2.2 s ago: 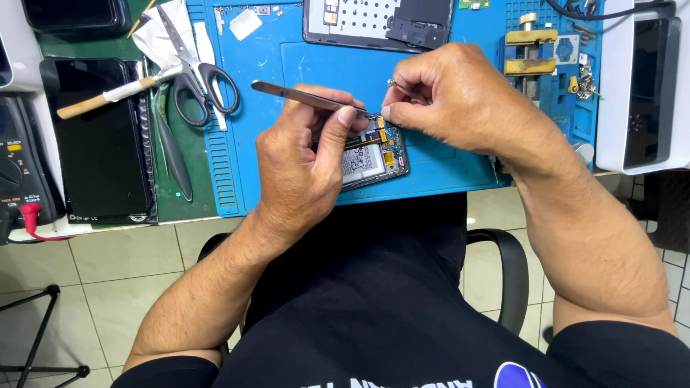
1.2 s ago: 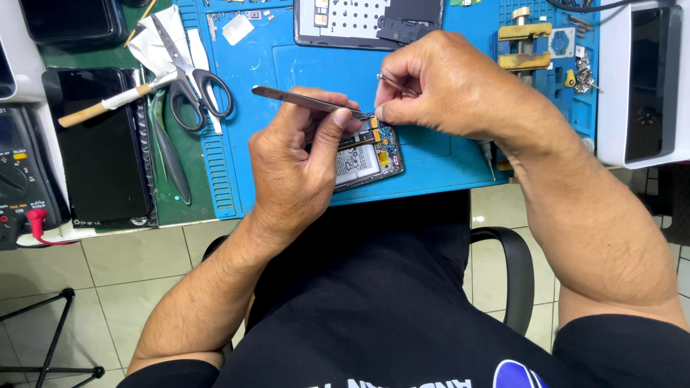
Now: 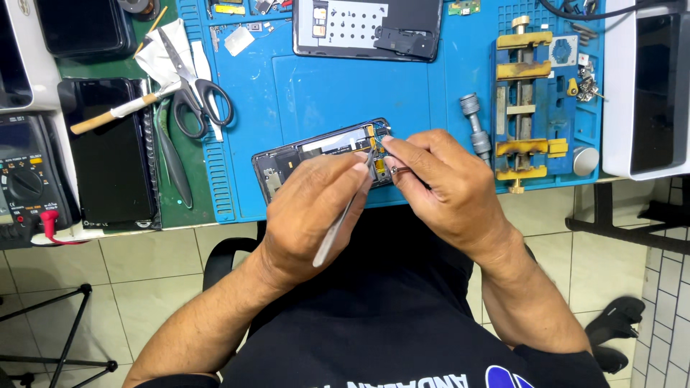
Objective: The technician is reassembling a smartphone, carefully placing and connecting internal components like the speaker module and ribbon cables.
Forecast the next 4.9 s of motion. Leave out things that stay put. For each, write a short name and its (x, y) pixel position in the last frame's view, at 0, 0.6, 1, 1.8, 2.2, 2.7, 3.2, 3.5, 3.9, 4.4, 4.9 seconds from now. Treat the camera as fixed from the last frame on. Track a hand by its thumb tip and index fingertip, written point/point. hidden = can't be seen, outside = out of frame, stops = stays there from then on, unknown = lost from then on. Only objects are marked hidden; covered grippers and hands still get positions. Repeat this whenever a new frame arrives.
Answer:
metal tweezers: (343, 212) (357, 225) (355, 224) (356, 224) (354, 225) (351, 225) (349, 225) (347, 225) (346, 225) (344, 221) (339, 220)
left hand: (367, 178)/(363, 169) (363, 194)/(368, 184) (362, 194)/(367, 184) (360, 209)/(368, 193) (360, 206)/(367, 193) (358, 201)/(363, 192) (357, 201)/(362, 192) (355, 199)/(360, 192) (354, 198)/(359, 191) (353, 189)/(357, 182) (344, 192)/(349, 180)

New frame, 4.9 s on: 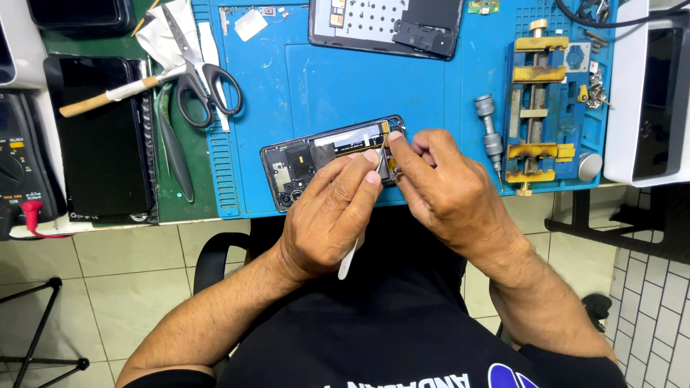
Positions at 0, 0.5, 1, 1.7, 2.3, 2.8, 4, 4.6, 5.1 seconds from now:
metal tweezers: (360, 219) (354, 217) (350, 208) (333, 173) (318, 175) (322, 173) (330, 170) (335, 166) (339, 168)
small precision screwdriver: hidden hidden hidden hidden (406, 158) (406, 155) (430, 148) (413, 155) (413, 155)
left hand: (365, 190)/(372, 179) (370, 189)/(369, 178) (368, 180)/(365, 167) (356, 154)/(355, 139) (345, 153)/(340, 137) (342, 156)/(338, 141) (356, 152)/(353, 134) (362, 150)/(362, 132) (367, 151)/(367, 133)
right hand: (409, 164)/(396, 136) (409, 162)/(395, 138) (406, 160)/(394, 134) (402, 157)/(386, 120) (403, 158)/(383, 124) (404, 153)/(377, 117) (422, 138)/(410, 123) (404, 138)/(400, 129) (398, 140)/(397, 133)

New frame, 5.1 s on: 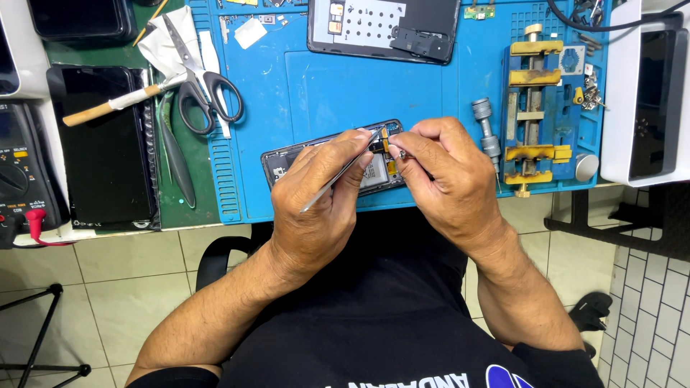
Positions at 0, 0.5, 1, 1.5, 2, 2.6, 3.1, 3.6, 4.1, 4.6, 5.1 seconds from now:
metal tweezers: (340, 172) (339, 174) (384, 180) (380, 168) (375, 165) (365, 168) (368, 168) (363, 169) (363, 172) (366, 170) (378, 172)
small precision screwdriver: (412, 158) (412, 159) (411, 161) (414, 161) (413, 160) (419, 156) (423, 156) stops
left hand: (366, 155)/(366, 138) (364, 156)/(363, 141) (355, 148)/(365, 147) (364, 142)/(383, 122) (364, 143)/(385, 120) (362, 143)/(387, 122) (359, 140)/(390, 124) (360, 140)/(391, 121) (359, 141)/(393, 124) (362, 138)/(395, 120) (372, 142)/(396, 119)
right hand: (397, 144)/(396, 137) (396, 143)/(396, 134) (399, 142)/(398, 136) (397, 143)/(399, 136) (399, 145)/(400, 134) (402, 144)/(402, 136) (404, 142)/(404, 135) (406, 143)/(406, 134) stops

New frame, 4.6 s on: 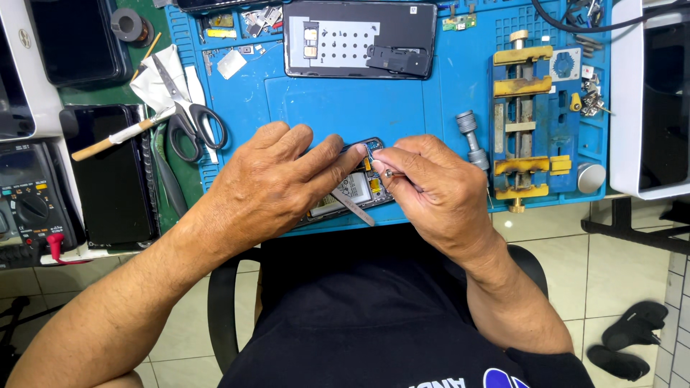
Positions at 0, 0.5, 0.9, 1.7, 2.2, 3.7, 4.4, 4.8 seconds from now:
metal tweezers: (335, 193) (345, 195) (355, 195) (336, 206) (359, 206) (360, 213) (346, 210) (342, 209)
left hand: (331, 162)/(362, 143) (339, 167)/(360, 143) (346, 161)/(344, 170) (337, 175)/(356, 161) (349, 176)/(348, 188) (351, 179)/(353, 189) (337, 173)/(351, 168) (339, 177)/(359, 168)

